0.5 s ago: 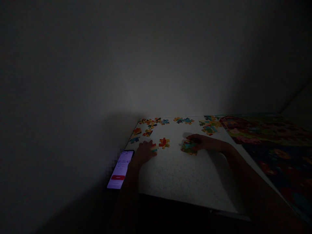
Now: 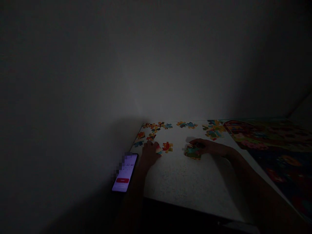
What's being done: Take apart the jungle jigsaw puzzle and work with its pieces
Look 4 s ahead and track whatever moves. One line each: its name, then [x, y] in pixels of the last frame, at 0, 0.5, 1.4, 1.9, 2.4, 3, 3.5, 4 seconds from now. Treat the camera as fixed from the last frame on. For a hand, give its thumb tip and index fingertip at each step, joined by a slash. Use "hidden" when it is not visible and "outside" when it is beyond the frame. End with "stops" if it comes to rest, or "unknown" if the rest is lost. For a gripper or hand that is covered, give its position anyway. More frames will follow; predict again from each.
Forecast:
yellow and teal jigsaw piece: [158, 150] [170, 151] [194, 151] stops
blue jigsaw piece: [138, 144] [138, 144] [138, 144] hidden hidden [160, 148] [148, 133] [165, 135]
left hand: [160, 155]/[159, 148] [202, 157]/[199, 145] [199, 160]/[195, 146] [148, 143]/[146, 140] [152, 146]/[148, 144] [159, 150]/[157, 149] [150, 138]/[151, 138] [164, 137]/[165, 133]
right hand: [195, 152]/[189, 144] [195, 150]/[189, 145] [193, 150]/[190, 145] [193, 151]/[191, 146] [194, 151]/[190, 146] [194, 150]/[191, 146] [148, 175]/[141, 173] [155, 161]/[151, 158]

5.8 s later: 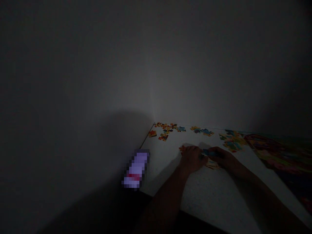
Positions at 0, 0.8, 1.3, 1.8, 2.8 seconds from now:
orange jigsaw piece: [153, 134] [153, 130] [153, 128] [172, 134] [211, 153]
left hand: [207, 159]/[203, 153] [158, 139]/[156, 135] [157, 138]/[155, 135] [172, 136]/[175, 130] [217, 166]/[213, 150]

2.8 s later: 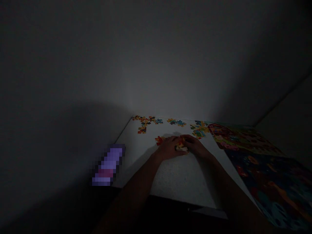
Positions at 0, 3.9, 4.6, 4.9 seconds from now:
yellow and red jigsaw piece: [142, 130] [143, 130] [153, 135] [178, 136]
left hand: [185, 152]/[183, 139] [143, 135]/[141, 127] [150, 137]/[150, 133] [174, 139]/[177, 134]
right hand: [181, 141]/[179, 137] [187, 136]/[184, 138] [187, 136]/[183, 137] [191, 132]/[183, 138]

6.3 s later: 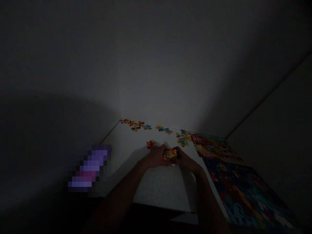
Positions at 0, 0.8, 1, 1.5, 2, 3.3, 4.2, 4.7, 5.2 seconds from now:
stack of jigsaw pieces: [170, 156] [169, 157] [169, 156] [166, 156] [173, 152] [166, 142] [169, 141] stops
yellow and dark jigsaw piece: [135, 127] [135, 127] [135, 127] [135, 127] [135, 127] hidden [146, 139] [139, 137] [139, 137]
orange patterned jigsaw piece: hidden hidden hidden hidden [124, 122] hidden [141, 128] [134, 123] [134, 123]
red and orange jigsaw piece: hidden hidden hidden hidden [131, 124] hidden [146, 133] [150, 132] [149, 132]
left hand: [171, 165]/[167, 152] [168, 165]/[163, 150] [168, 164]/[165, 148] [159, 162]/[163, 147] [152, 158]/[156, 153] unknown
right hand: [171, 162]/[173, 154] [170, 164]/[172, 153] [170, 164]/[172, 152] [164, 162]/[165, 154] [168, 156]/[172, 148] [161, 142]/[164, 141] [164, 141]/[167, 140] [165, 140]/[168, 139] unknown

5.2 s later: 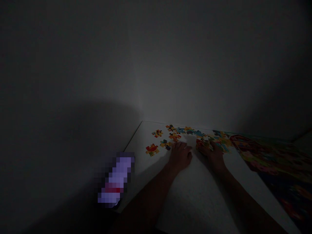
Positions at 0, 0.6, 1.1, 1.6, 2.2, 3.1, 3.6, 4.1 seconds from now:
red and orange jigsaw piece: [175, 137] [173, 138] [160, 136] [152, 133] stops
brown and orange jigsaw piece: [171, 129] [171, 129] [171, 129] [171, 128] [168, 131] [182, 141] [186, 144] [198, 144]
left hand: [191, 153]/[192, 149] [188, 148]/[185, 142] [175, 144]/[172, 139] [171, 136]/[171, 129] [170, 134]/[169, 133] [179, 143]/[179, 140] [186, 147]/[184, 141] [194, 152]/[195, 140]

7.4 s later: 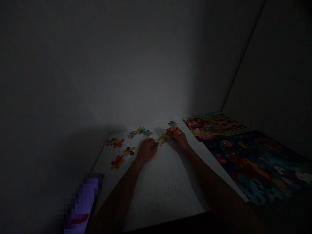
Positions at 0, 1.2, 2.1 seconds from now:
stack of jigsaw pieces: [174, 132] [171, 134] [163, 139]
yellow and green jigsaw piece: [162, 140] [157, 136] hidden
left hand: [155, 146]/[157, 144] [157, 139]/[155, 132] [152, 134]/[153, 134]
right hand: [168, 133]/[169, 130] [168, 130]/[167, 131] [159, 144]/[162, 138]

